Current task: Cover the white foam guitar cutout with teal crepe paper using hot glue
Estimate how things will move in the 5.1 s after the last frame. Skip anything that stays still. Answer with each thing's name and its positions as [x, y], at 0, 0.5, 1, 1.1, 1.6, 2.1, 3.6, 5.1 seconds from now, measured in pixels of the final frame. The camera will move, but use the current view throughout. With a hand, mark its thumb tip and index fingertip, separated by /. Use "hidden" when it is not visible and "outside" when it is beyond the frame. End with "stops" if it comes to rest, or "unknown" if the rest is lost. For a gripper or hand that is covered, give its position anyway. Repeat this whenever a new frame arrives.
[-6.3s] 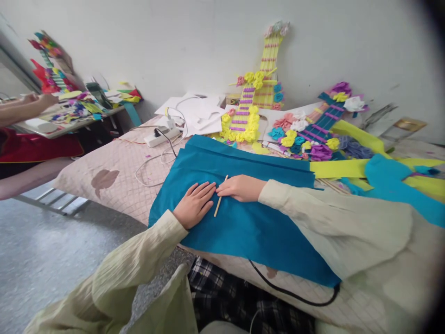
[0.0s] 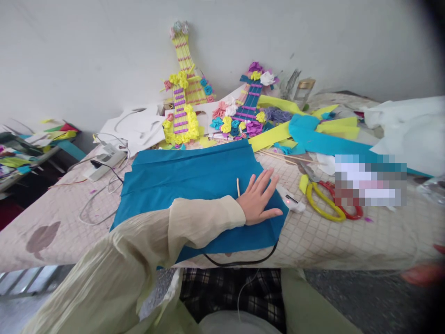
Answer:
large teal crepe paper sheet: [197, 190] [197, 190] [197, 190] [197, 190] [197, 190] [197, 190] [197, 190] [205, 202]
short wooden stick: [239, 197] [239, 197] [239, 197] [239, 197] [241, 204] [223, 220] [222, 222] hidden
white hot glue gun: [291, 199] [291, 199] [291, 199] [291, 199] [291, 199] [291, 199] [291, 199] [287, 208]

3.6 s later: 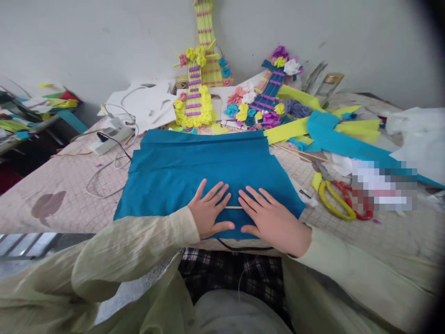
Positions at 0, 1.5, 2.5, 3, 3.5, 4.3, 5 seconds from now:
large teal crepe paper sheet: [207, 181] [210, 189] [210, 187] [195, 189] [208, 118] [221, 129] [205, 127]
white hot glue gun: [306, 195] [301, 202] [345, 243] [387, 281] [352, 209] [326, 102] [327, 32]
left hand: [235, 229]/[233, 196] [137, 204]/[128, 193] [139, 184]/[139, 182] [79, 176]/[113, 177] [152, 132]/[142, 122] [207, 151]/[205, 146] [188, 139]/[197, 138]
right hand: [240, 228]/[238, 201] [291, 207]/[298, 227] unknown

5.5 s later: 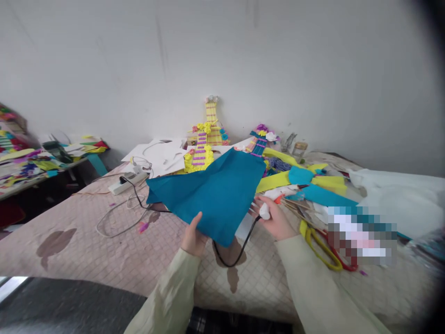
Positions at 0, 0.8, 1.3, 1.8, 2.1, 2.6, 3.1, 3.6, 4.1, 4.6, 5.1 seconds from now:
large teal crepe paper sheet: [216, 193] [218, 146] [226, 176] [225, 179] [226, 179] [224, 183] [226, 184] [224, 183] [223, 183] [222, 184] [219, 177]
white hot glue gun: [278, 196] [291, 153] [285, 185] [289, 188] [282, 190] [270, 194] [276, 191] [273, 194] [269, 194] [261, 197] [283, 184]
left hand: [203, 213]/[204, 208] [219, 188]/[204, 183] [247, 209]/[251, 212] [236, 215]/[239, 202] [220, 205]/[222, 197] [215, 207]/[217, 199] [218, 217]/[221, 196] [224, 223]/[225, 205] [222, 218]/[222, 204] [219, 212]/[221, 199] [190, 218]/[191, 207]
right hand: [261, 193]/[255, 192] [267, 160]/[267, 160] [266, 187]/[260, 190] [273, 190]/[270, 191] [264, 194]/[262, 193] [256, 200]/[248, 199] [267, 195]/[254, 190] [260, 198]/[253, 196] [259, 199]/[248, 194] [253, 200]/[240, 199] [277, 187]/[254, 181]

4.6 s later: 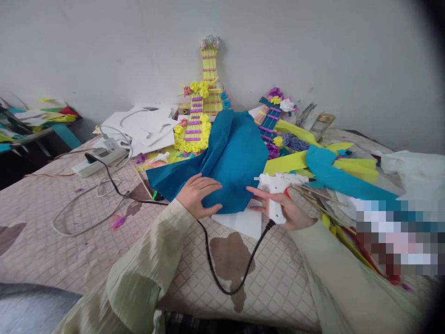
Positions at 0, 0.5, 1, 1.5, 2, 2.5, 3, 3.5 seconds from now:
large teal crepe paper sheet: [224, 167] [224, 159] [219, 157] [262, 90] [184, 44] [204, 185] [190, 223] [193, 229]
white hot glue gun: [280, 187] [335, 174] hidden hidden hidden [380, 205] [357, 190] [292, 172]
white foam guitar cutout: hidden hidden hidden hidden [214, 25] [188, 148] [194, 199] [194, 206]
left hand: [219, 206]/[222, 188] [173, 231]/[171, 217] [208, 174]/[197, 145] [230, 50]/[207, 75] unknown
right hand: [268, 191]/[248, 188] [322, 178]/[278, 167] outside/[347, 157] unknown

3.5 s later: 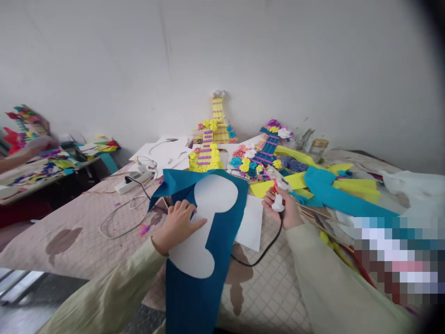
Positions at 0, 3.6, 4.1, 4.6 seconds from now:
large teal crepe paper sheet: [202, 237] [229, 233] [226, 231] [226, 226]
white foam guitar cutout: [203, 218] [221, 242] [220, 239] [218, 237]
left hand: [205, 219]/[196, 213] [193, 263]/[196, 254] [212, 266]/[200, 250] [201, 264]/[201, 249]

